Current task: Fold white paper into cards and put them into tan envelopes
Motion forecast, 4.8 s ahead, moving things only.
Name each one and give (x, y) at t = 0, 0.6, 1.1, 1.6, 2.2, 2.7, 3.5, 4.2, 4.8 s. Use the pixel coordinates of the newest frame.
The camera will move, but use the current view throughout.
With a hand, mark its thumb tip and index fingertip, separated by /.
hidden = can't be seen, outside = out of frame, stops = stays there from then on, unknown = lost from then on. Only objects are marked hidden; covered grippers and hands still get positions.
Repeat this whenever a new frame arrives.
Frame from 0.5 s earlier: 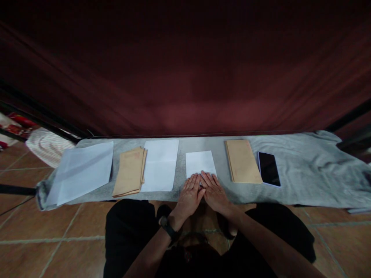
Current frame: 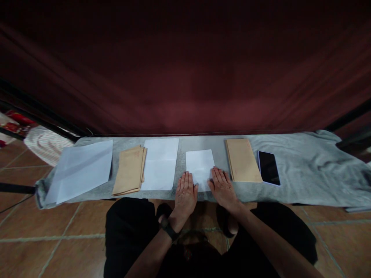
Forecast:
left hand: (195, 187)/(191, 174) (197, 172)/(194, 161) (206, 168)/(208, 159) (195, 163)/(191, 154) (195, 192)/(193, 179) (191, 183)/(189, 172) (186, 189)/(191, 180) (184, 178)/(186, 177) (190, 172)/(190, 176)
right hand: (210, 181)/(213, 170) (207, 175)/(208, 164) (209, 174)/(210, 163) (209, 174)/(211, 162) (209, 174)/(211, 162) (201, 193)/(198, 178) (214, 185)/(203, 184) (213, 176)/(212, 180) (216, 166)/(215, 159)

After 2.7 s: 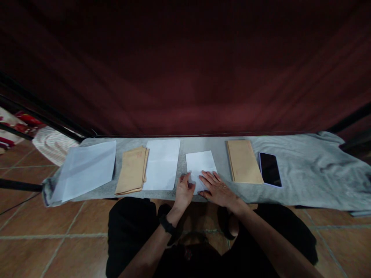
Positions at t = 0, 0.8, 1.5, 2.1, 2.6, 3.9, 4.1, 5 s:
left hand: (192, 184)/(190, 173) (187, 190)/(192, 181) (185, 178)/(187, 177) (191, 173)/(191, 176) (191, 172)/(187, 163) (211, 188)/(211, 178) (212, 191)/(213, 181) (208, 190)/(209, 182)
right hand: (202, 194)/(199, 178) (214, 186)/(204, 185) (214, 176)/(213, 181) (217, 167)/(215, 160) (214, 168)/(216, 156) (215, 166)/(214, 157) (215, 166)/(214, 158) (204, 183)/(202, 172)

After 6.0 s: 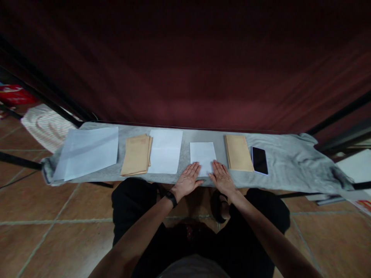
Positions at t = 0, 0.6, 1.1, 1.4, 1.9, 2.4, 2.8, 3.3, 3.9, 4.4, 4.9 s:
left hand: (203, 182)/(201, 168) (206, 173)/(205, 163) (207, 172)/(206, 162) (205, 171)/(205, 160) (198, 164)/(196, 154) (201, 157)/(202, 148) (199, 153)/(197, 144) (197, 153)/(195, 145) (197, 157)/(198, 150) (199, 173)/(197, 162) (201, 178)/(204, 167)
right hand: (210, 175)/(212, 163) (214, 173)/(214, 164) (206, 164)/(204, 156) (206, 165)/(206, 155) (208, 162)/(211, 152) (205, 157)/(204, 150) (206, 154)/(209, 145) (207, 153)/(211, 145) (207, 161)/(208, 151) (205, 170)/(206, 159) (206, 178)/(206, 165)

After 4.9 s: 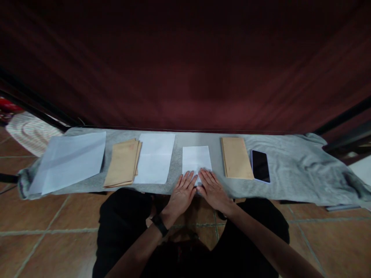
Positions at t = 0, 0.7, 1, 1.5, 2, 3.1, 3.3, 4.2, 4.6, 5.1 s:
left hand: (193, 188)/(196, 176) (185, 190)/(194, 180) (184, 189)/(192, 179) (185, 188)/(192, 179) (185, 185)/(190, 179) (184, 164)/(185, 167) (184, 160)/(185, 163) (186, 154)/(184, 156) stops
right hand: (199, 188)/(199, 173) (205, 188)/(203, 175) (204, 187)/(202, 176) (208, 183)/(201, 177) (208, 182)/(201, 179) (209, 163)/(209, 167) (209, 160)/(211, 161) (210, 159)/(213, 154) (210, 158)/(211, 155) (193, 174)/(193, 162)

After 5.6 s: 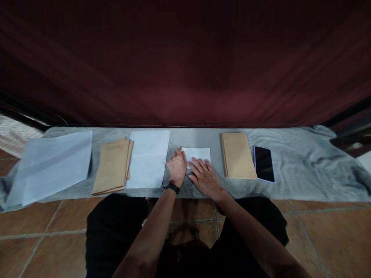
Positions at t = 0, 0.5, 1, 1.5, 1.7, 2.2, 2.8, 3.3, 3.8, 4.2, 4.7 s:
left hand: (182, 153)/(180, 154) (192, 167)/(192, 158) (195, 185)/(190, 168) (192, 183)/(181, 166) (189, 181)/(179, 167) (195, 174)/(196, 159) (193, 173)/(194, 160) (190, 171)/(186, 157) (192, 171)/(195, 156) stops
right hand: (190, 176)/(189, 164) (193, 175)/(190, 164) (192, 180)/(190, 168) (198, 178)/(204, 165) (200, 177)/(206, 164) (200, 172)/(201, 161) (197, 171)/(198, 160) (203, 171)/(206, 159) (194, 171)/(195, 158) (195, 171)/(197, 159) (201, 170)/(205, 157)

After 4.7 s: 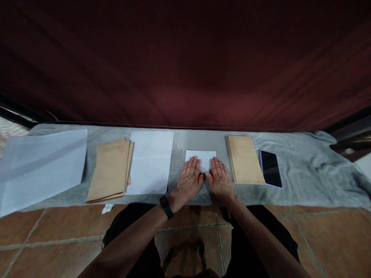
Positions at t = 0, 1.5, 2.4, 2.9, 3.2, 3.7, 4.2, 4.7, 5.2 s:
left hand: (201, 176)/(200, 161) (194, 167)/(193, 154) (200, 177)/(201, 162) (193, 172)/(191, 157) (198, 181)/(201, 166) (196, 181)/(194, 164) (195, 175)/(196, 159) (201, 169)/(200, 156) (200, 168)/(198, 155)
right hand: (207, 174)/(212, 161) (206, 169)/(210, 156) (200, 177)/(201, 162) (205, 177)/(212, 161) (202, 181)/(203, 166) (203, 182)/(208, 166) (204, 181)/(209, 165) (207, 180)/(209, 166) (206, 172)/(208, 161)

